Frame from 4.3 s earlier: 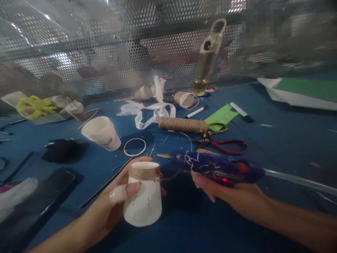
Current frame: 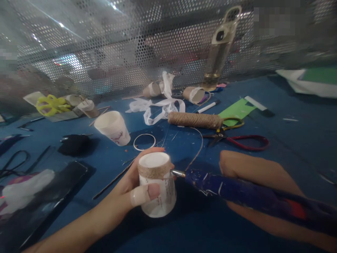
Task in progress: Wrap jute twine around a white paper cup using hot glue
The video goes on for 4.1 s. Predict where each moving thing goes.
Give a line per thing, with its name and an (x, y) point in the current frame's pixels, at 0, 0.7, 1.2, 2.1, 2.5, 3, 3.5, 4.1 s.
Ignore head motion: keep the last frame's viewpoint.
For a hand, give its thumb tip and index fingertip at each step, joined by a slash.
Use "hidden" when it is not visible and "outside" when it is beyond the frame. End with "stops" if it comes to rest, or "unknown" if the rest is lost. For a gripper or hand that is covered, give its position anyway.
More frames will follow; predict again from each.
white paper cup with twine band: (157, 185) (157, 183) (156, 183) (148, 174) (163, 190) (165, 198) (167, 207) (173, 214)
blue hot glue gun: hidden hidden (253, 193) (187, 201) stops
left hand: (158, 180)/(162, 151) (167, 185)/(163, 156) (162, 186)/(161, 156) (157, 178)/(154, 148) (182, 209)/(169, 159) (180, 213)/(167, 169) (179, 218)/(170, 172) (183, 230)/(177, 177)

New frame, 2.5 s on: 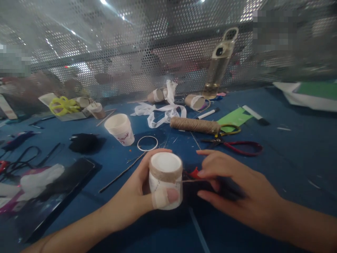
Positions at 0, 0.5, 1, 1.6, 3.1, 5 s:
white paper cup with twine band: (166, 181) (167, 186) (169, 194) (174, 199) (170, 222) (152, 172)
blue hot glue gun: (189, 194) (189, 194) (189, 194) (189, 194) (189, 194) (245, 157)
spool of jute twine: (195, 126) (195, 126) (195, 126) (195, 126) (178, 136) (165, 133)
left hand: (181, 194)/(171, 156) (179, 199)/(169, 164) (178, 201)/(172, 167) (181, 210)/(177, 172) outside/(185, 181) (160, 174)/(161, 150)
right hand: (198, 185)/(197, 180) (201, 182)/(204, 188) (197, 184)/(204, 191) (197, 183)/(203, 190) (217, 176)/(199, 174) (215, 163)/(227, 168)

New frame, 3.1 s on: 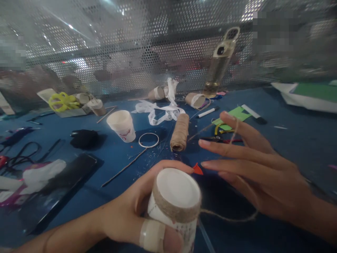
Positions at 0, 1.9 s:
white paper cup with twine band: (174, 209) (155, 165)
blue hot glue gun: (202, 187) (244, 152)
spool of jute twine: (180, 132) (168, 129)
left hand: (176, 252)/(188, 173) (164, 167)/(164, 145)
right hand: (217, 168)/(201, 166) (215, 157)/(226, 162)

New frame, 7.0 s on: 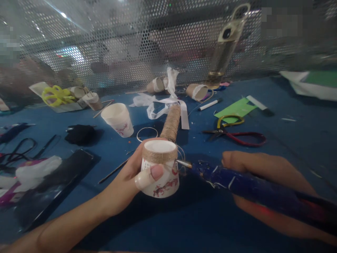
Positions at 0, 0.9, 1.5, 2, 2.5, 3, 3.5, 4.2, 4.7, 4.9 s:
white paper cup with twine band: (160, 169) (157, 169) (133, 155) (152, 172) (163, 176) (163, 175) (164, 177) (168, 179) (171, 183) (171, 184)
blue hot glue gun: hidden (251, 185) (202, 189) (197, 205) stops
left hand: (157, 162)/(165, 145) (154, 162)/(163, 143) (124, 142)/(140, 125) (138, 169)/(154, 139) (169, 184)/(167, 146) (173, 185)/(167, 146) (176, 187)/(165, 149) (179, 196)/(166, 154) (182, 206)/(171, 160) (184, 210)/(172, 161)

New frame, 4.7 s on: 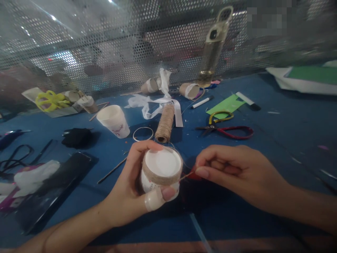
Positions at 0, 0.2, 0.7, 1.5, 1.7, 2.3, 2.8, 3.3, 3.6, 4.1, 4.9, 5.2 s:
white paper cup with twine band: (162, 174) (162, 174) (165, 178) (169, 184) (169, 186) (170, 192) (167, 186) (156, 173) (111, 147) (110, 145) (134, 151) (144, 158)
blue hot glue gun: (188, 193) (188, 193) (188, 193) (188, 193) (188, 193) (188, 193) (188, 193) (188, 193) (188, 193) (185, 189) (231, 164) (240, 161)
left hand: (173, 193)/(162, 153) (174, 196)/(162, 154) (175, 202)/(166, 157) (177, 205)/(172, 158) (176, 202)/(174, 158) (173, 208)/(177, 159) (170, 195)/(174, 151) (150, 173)/(158, 142) (112, 139)/(122, 128) (96, 136)/(115, 127) (128, 146)/(137, 127) (138, 152)/(148, 130)
right hand: (190, 168)/(195, 174) (190, 169)/(195, 175) (188, 169)/(195, 175) (185, 171)/(195, 176) (187, 173)/(196, 178) (188, 177)/(195, 182) (190, 174)/(195, 181) (199, 161)/(196, 158) (190, 195)/(186, 177) (213, 185)/(194, 184) (208, 167)/(218, 172) (208, 163)/(218, 170)

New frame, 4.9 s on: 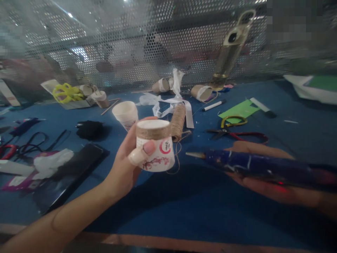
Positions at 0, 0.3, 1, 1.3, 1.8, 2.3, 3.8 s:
white paper cup with twine band: (155, 145) (163, 153) (170, 160) stops
blue hot glue gun: (258, 166) (266, 164) (267, 171) (266, 174) (266, 178) (264, 180) (262, 180)
left hand: (153, 139)/(157, 122) (161, 146)/(166, 126) (164, 155)/(172, 132) (165, 154)/(172, 131) (164, 156)/(173, 131) (163, 153)/(173, 132) (160, 151)/(171, 134)
right hand: (228, 168)/(236, 174) (225, 165)/(236, 173) (232, 174)/(241, 181) (235, 174)/(241, 180) (238, 178)/(245, 182) (232, 176)/(247, 183) (227, 178)/(244, 180)

